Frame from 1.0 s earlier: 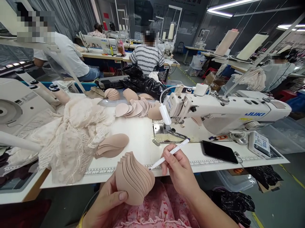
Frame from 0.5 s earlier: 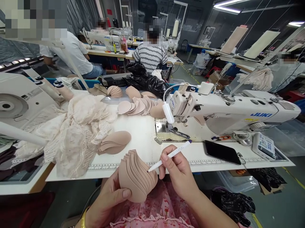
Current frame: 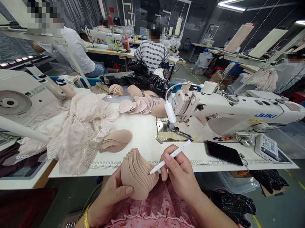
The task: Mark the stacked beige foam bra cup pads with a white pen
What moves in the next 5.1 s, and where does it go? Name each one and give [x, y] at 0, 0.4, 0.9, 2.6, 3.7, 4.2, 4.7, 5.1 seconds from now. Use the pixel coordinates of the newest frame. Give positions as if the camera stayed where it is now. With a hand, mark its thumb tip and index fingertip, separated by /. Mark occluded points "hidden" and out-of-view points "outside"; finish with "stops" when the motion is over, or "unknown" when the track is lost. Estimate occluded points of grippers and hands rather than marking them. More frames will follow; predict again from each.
white marking pen: [171, 157] [170, 158] [167, 161] [171, 148] hidden hidden [175, 155] [173, 161]
stack of beige foam cup pads: [138, 174] [138, 175] [136, 174] [105, 108] hidden hidden [112, 107] [112, 107]
stack of beige foam cup pads: [116, 141] [116, 141] [116, 141] [116, 141] hidden hidden [149, 174] [141, 169]
left hand: [134, 184]/[137, 153] [132, 185]/[138, 157] [133, 184]/[138, 152] [112, 97]/[109, 98] unknown
right hand: [165, 153]/[164, 161] [163, 157]/[162, 165] [161, 158]/[160, 166] [166, 145]/[164, 151] unknown

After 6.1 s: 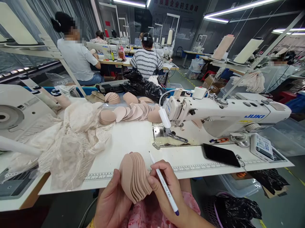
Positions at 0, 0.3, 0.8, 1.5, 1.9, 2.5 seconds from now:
white marking pen: [164, 184] [167, 190] [167, 162] [168, 165] [167, 167] [163, 168]
stack of beige foam cup pads: [136, 177] [134, 179] [135, 184] stops
left hand: [119, 167]/[128, 155] [119, 172]/[124, 157] [121, 177]/[126, 158] [122, 176]/[129, 157] [123, 175]/[133, 157] [124, 174]/[134, 163]
right hand: [149, 179]/[150, 170] [155, 178]/[153, 175] [163, 158]/[158, 166] [162, 162]/[158, 169] [161, 165]/[157, 171] [158, 167]/[152, 174]

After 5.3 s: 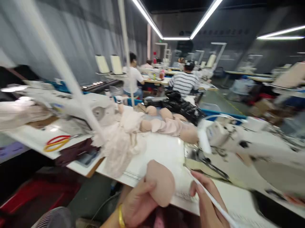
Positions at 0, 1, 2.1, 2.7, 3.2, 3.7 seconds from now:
white marking pen: [212, 199] [211, 181] [213, 189] [213, 188] [209, 186] [211, 189]
stack of beige foam cup pads: [160, 182] [165, 182] [168, 184] stops
left hand: [156, 182]/[162, 167] [156, 175]/[161, 159] [157, 175]/[164, 158] [157, 175]/[164, 159] [159, 178]/[164, 162] [161, 178]/[165, 161]
right hand: [200, 185]/[194, 178] [210, 174]/[203, 182] [208, 183]/[201, 190] [207, 182]/[200, 189] [205, 180]/[198, 187] [206, 184]/[198, 190]

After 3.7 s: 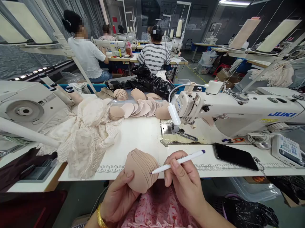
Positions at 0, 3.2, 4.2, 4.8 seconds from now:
stack of beige foam cup pads: [141, 170] [109, 148] hidden [134, 117]
bunch of pale pink foam pads: [141, 108] [139, 120] [137, 145] [138, 145]
left hand: [132, 168]/[138, 148] [102, 143]/[110, 134] [154, 111]/[153, 107] [142, 90]/[140, 86]
right hand: [173, 159]/[167, 166] [141, 120]/[143, 112] [144, 142]/[135, 135] [146, 142]/[136, 133]

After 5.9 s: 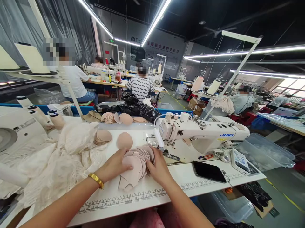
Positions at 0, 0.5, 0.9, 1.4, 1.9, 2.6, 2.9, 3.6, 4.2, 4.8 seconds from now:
bunch of pale pink foam pads: [136, 165] [133, 166] [127, 170] [132, 178] stops
single beige foam pad: hidden hidden hidden hidden hidden [145, 183] [136, 181] [165, 180] [164, 184] [163, 189]
right hand: [149, 160]/[149, 146] [137, 171]/[138, 148] [139, 169]/[126, 166] [154, 171]/[149, 161] [152, 175]/[148, 165] [145, 175]/[149, 176] [138, 173]/[141, 174] [163, 164]/[159, 164] [146, 181]/[142, 171] [166, 169]/[165, 168]

